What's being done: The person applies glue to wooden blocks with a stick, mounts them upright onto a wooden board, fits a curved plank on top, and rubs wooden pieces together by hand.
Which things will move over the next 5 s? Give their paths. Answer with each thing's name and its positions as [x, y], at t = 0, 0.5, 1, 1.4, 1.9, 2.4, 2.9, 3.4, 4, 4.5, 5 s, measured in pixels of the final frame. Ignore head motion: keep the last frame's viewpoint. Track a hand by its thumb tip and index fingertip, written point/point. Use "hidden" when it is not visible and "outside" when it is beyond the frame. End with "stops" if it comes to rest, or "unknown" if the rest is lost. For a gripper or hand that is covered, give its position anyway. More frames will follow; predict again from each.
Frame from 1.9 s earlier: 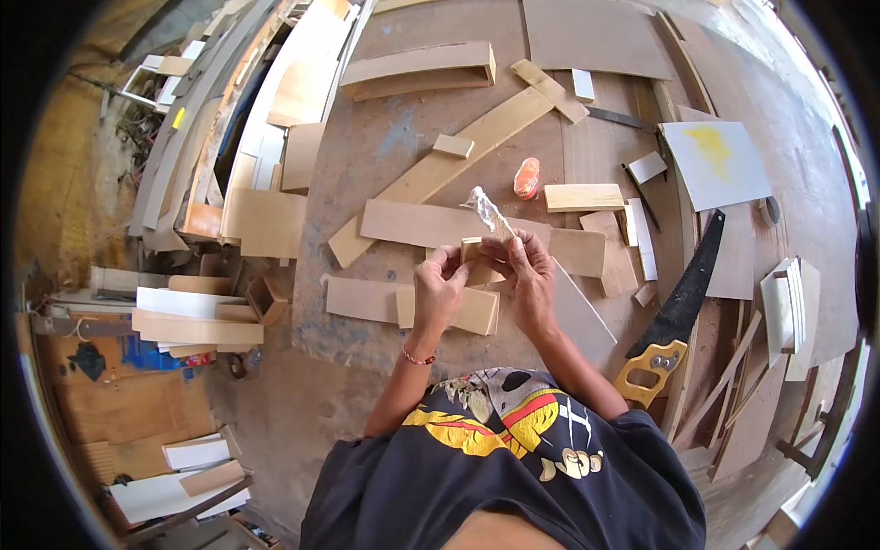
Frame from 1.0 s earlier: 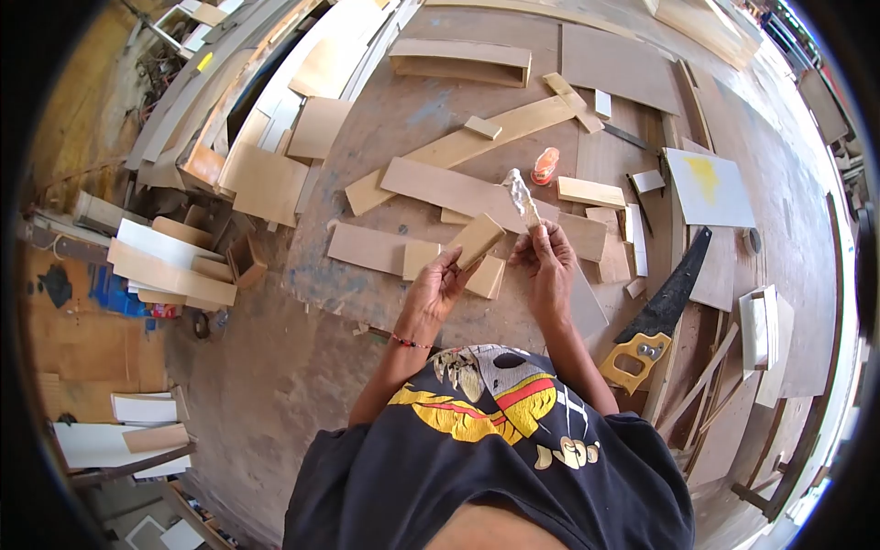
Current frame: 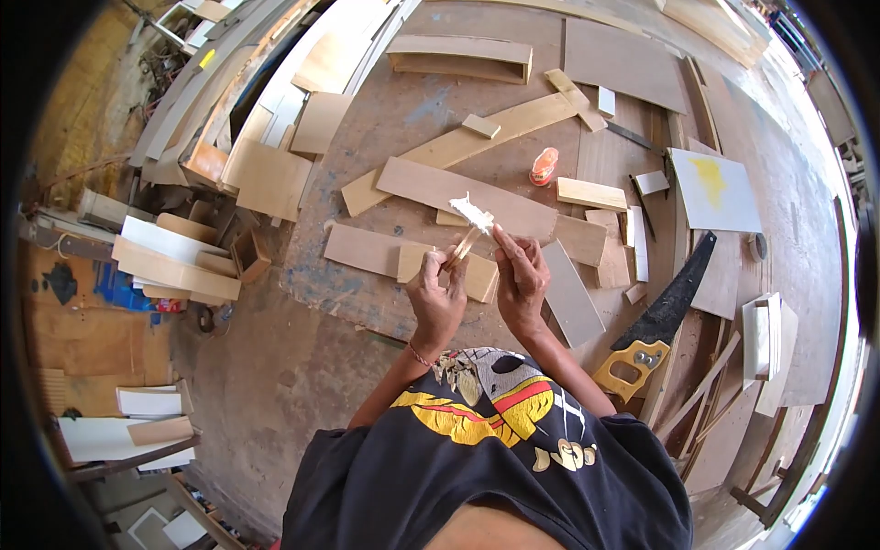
wooden glue stick: [483, 221] [477, 226] [479, 232] [465, 229] [504, 210] [464, 237] [492, 215] [457, 241] [482, 224] [493, 220] [455, 245]
small square wooden block: [466, 241] [454, 240] [428, 225] [444, 233] [452, 233] [445, 231] [457, 234] [460, 230] [457, 234] [458, 232] [467, 230]
left hand: [462, 258]/[452, 257] [453, 254]/[441, 256] [425, 240]/[413, 246] [439, 248]/[427, 254] [446, 250]/[436, 249] [444, 247]/[433, 246] [451, 250]/[443, 245] [453, 248]/[442, 244] [446, 251]/[447, 237] [452, 244]/[442, 240] [458, 248]/[449, 242]
right hand: [498, 251]/[496, 228] [497, 254]/[493, 231] [504, 259]/[494, 236] [497, 266]/[481, 237] [529, 239]/[523, 212] [495, 260]/[483, 242] [510, 242]/[504, 219] [483, 264]/[475, 244] [502, 244]/[499, 232] [510, 242]/[504, 230] [483, 262]/[476, 249]

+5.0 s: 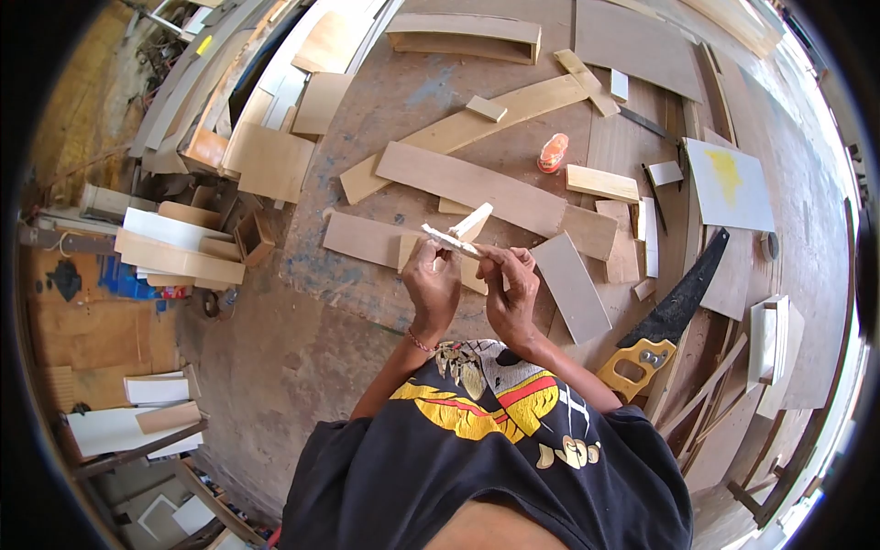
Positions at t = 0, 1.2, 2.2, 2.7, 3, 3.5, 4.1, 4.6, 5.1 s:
wooden glue stick: [455, 243] [478, 239] [495, 218] [496, 214] [503, 213] [493, 213] [514, 201] [501, 207] [503, 207]
left hand: [458, 244]/[449, 238] [452, 245]/[452, 237] [459, 240]/[452, 229] [460, 237]/[449, 231] [464, 236]/[453, 231] [474, 233]/[461, 229] [469, 236]/[457, 233] [463, 237]/[451, 231] [461, 236]/[448, 231]
right hand: [485, 262]/[477, 249] [503, 245]/[496, 243] [509, 240]/[509, 229] [510, 235]/[508, 230] [521, 233]/[519, 225] [507, 235]/[506, 226] [529, 221]/[523, 214] [524, 231]/[520, 220] [521, 231]/[518, 219]

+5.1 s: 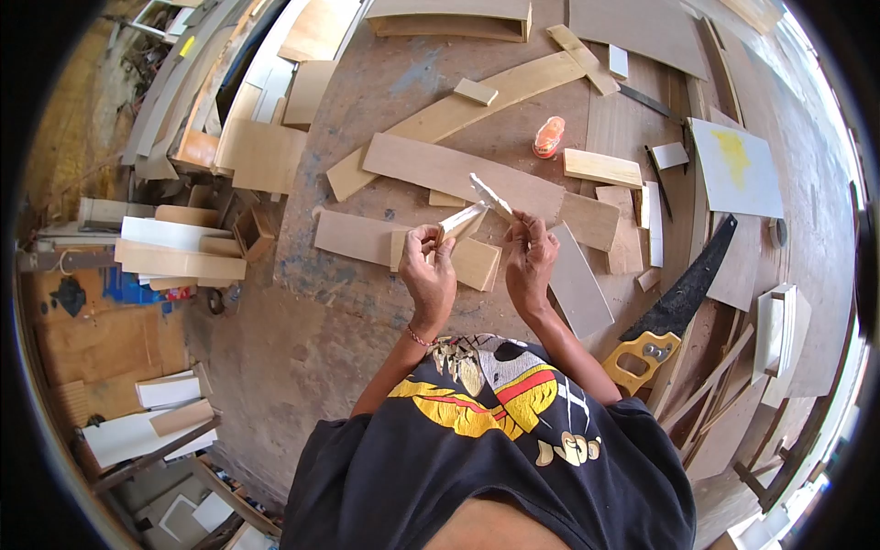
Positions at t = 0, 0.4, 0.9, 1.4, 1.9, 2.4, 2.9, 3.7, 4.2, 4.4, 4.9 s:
wooden glue stick: [495, 201] [495, 189] [565, 135] [560, 134] stops
small square wooden block: [462, 224] [494, 208] [513, 181] [505, 180] [418, 224] [399, 250] [376, 248] [375, 235] [409, 236] [419, 240] [405, 229]
small square wooden block: [476, 265] [476, 265] [476, 265] [476, 265] [476, 265] [465, 266] [465, 263] [456, 263] [459, 258] stops
left hand: [451, 236]/[437, 231] [479, 212]/[464, 209] [500, 187]/[490, 181] [495, 187]/[484, 183] [405, 231]/[398, 227] [383, 257]/[380, 251] [361, 253]/[360, 246] [360, 238]/[358, 231] [394, 234]/[391, 228] [408, 239]/[404, 233] [392, 229]/[389, 225]
right hand: [514, 228]/[511, 215] [517, 214]/[512, 203] [585, 139]/[580, 137] [549, 114]/[569, 113] [490, 258]/[507, 233] [472, 292]/[480, 245] [459, 284]/[490, 232] [445, 287]/[466, 230] [449, 294]/[492, 227] [450, 290]/[490, 222] [448, 288]/[487, 220]

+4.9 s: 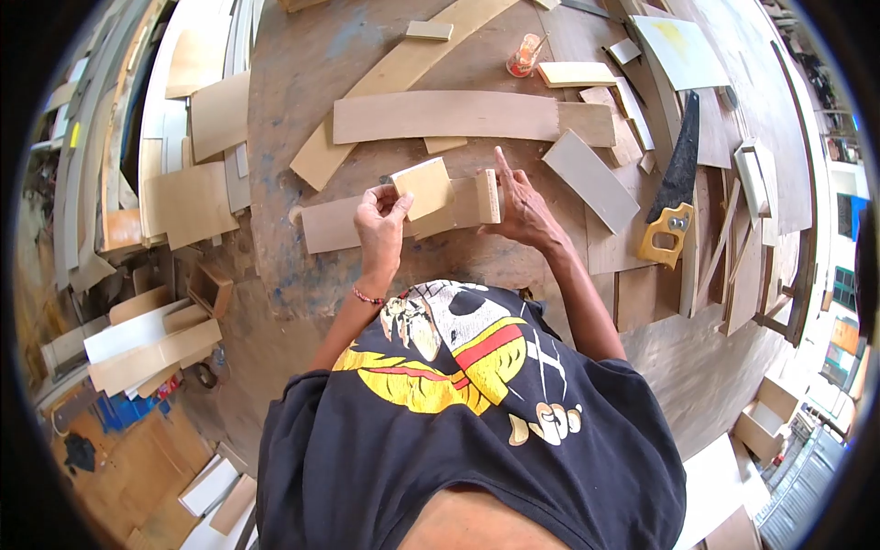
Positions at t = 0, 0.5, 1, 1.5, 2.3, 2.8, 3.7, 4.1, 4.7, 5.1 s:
small square wooden block: [421, 187] [422, 188] [421, 187] [433, 190] [431, 191] [426, 190] [429, 190] [419, 183] [381, 188] [350, 214]
left hand: [407, 192]/[399, 190] [407, 193]/[398, 191] [406, 191]/[397, 189] [420, 195]/[410, 191] [417, 195]/[408, 193] [413, 196]/[402, 190] [415, 195]/[407, 192] [404, 190]/[395, 188] [364, 194]/[356, 191] [330, 217]/[327, 214]
right hand: [484, 233]/[503, 148] [487, 228]/[498, 148] [487, 225]/[496, 147] [487, 227]/[497, 148] [486, 235]/[498, 151] [487, 229]/[495, 151] [485, 229]/[494, 150] [483, 230]/[491, 152] [464, 244]/[465, 199] [432, 222]/[407, 186]

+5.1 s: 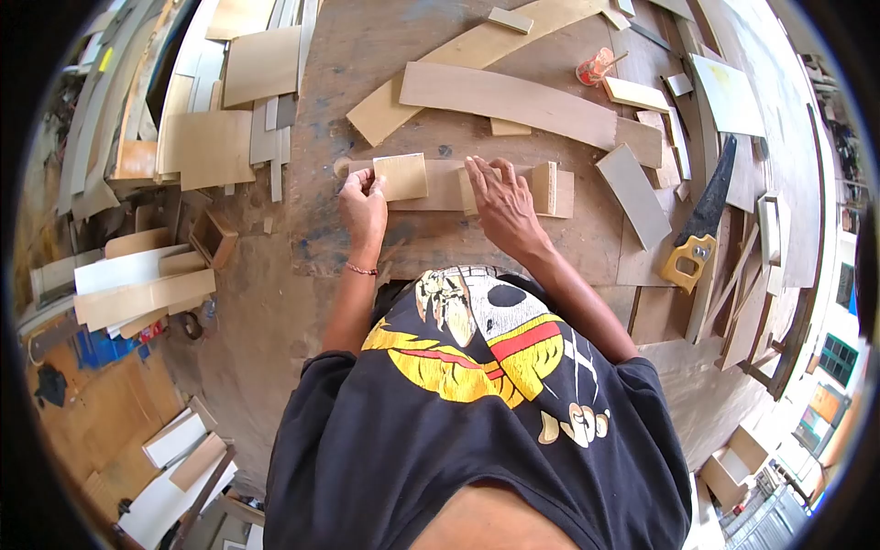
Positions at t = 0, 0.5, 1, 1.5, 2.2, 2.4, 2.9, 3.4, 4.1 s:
left hand: [379, 176]/[376, 172] [431, 176]/[428, 171] [456, 180]/[464, 153] [437, 189]/[440, 168] [470, 220]/[454, 147] [468, 218]/[454, 143] [472, 218]/[455, 140] stops
right hand: [487, 201]/[472, 160] [471, 217]/[475, 139] [485, 200]/[499, 137] [475, 225]/[515, 144] [475, 217]/[509, 142] [471, 218]/[506, 143] unknown

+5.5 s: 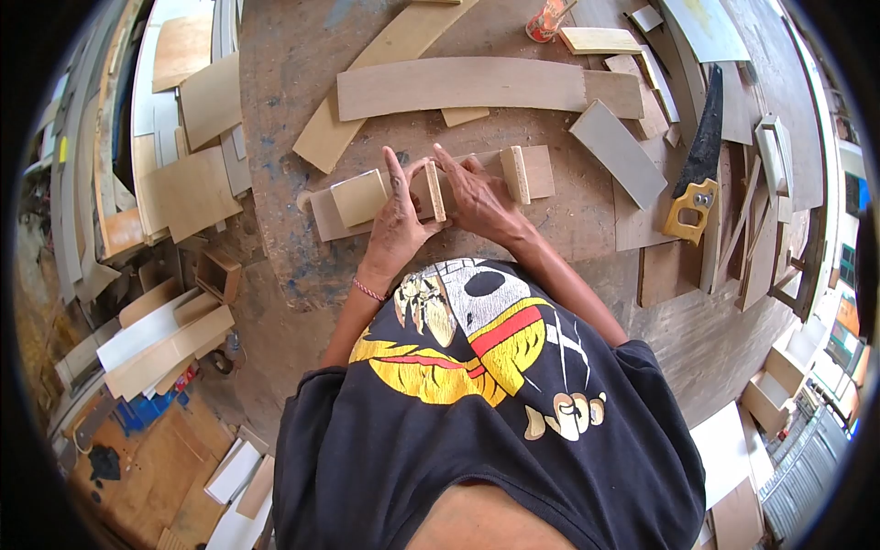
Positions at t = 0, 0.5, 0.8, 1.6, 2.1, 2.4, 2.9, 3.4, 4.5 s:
small square wooden block: [359, 198] [359, 198] [359, 198] [359, 198] [359, 198] [359, 198] [359, 198] [359, 198] [368, 234]
small square wooden block: [432, 191] [432, 191] [432, 191] [432, 191] [432, 189] [431, 189] [429, 190] [425, 191] [410, 193]
left hand: [448, 222]/[381, 146] [447, 221]/[380, 144] [450, 218]/[381, 144] [452, 219]/[389, 146] [447, 221]/[381, 147] [446, 221]/[383, 147] [445, 219]/[383, 146] [438, 217]/[374, 149] [315, 256]/[370, 235]
right hand: [448, 208]/[441, 144] [451, 208]/[441, 144] [448, 210]/[442, 141] [444, 211]/[449, 140] [440, 209]/[443, 138] [443, 211]/[443, 141] [447, 213]/[442, 140] [444, 228]/[444, 141] [408, 255]/[377, 222]

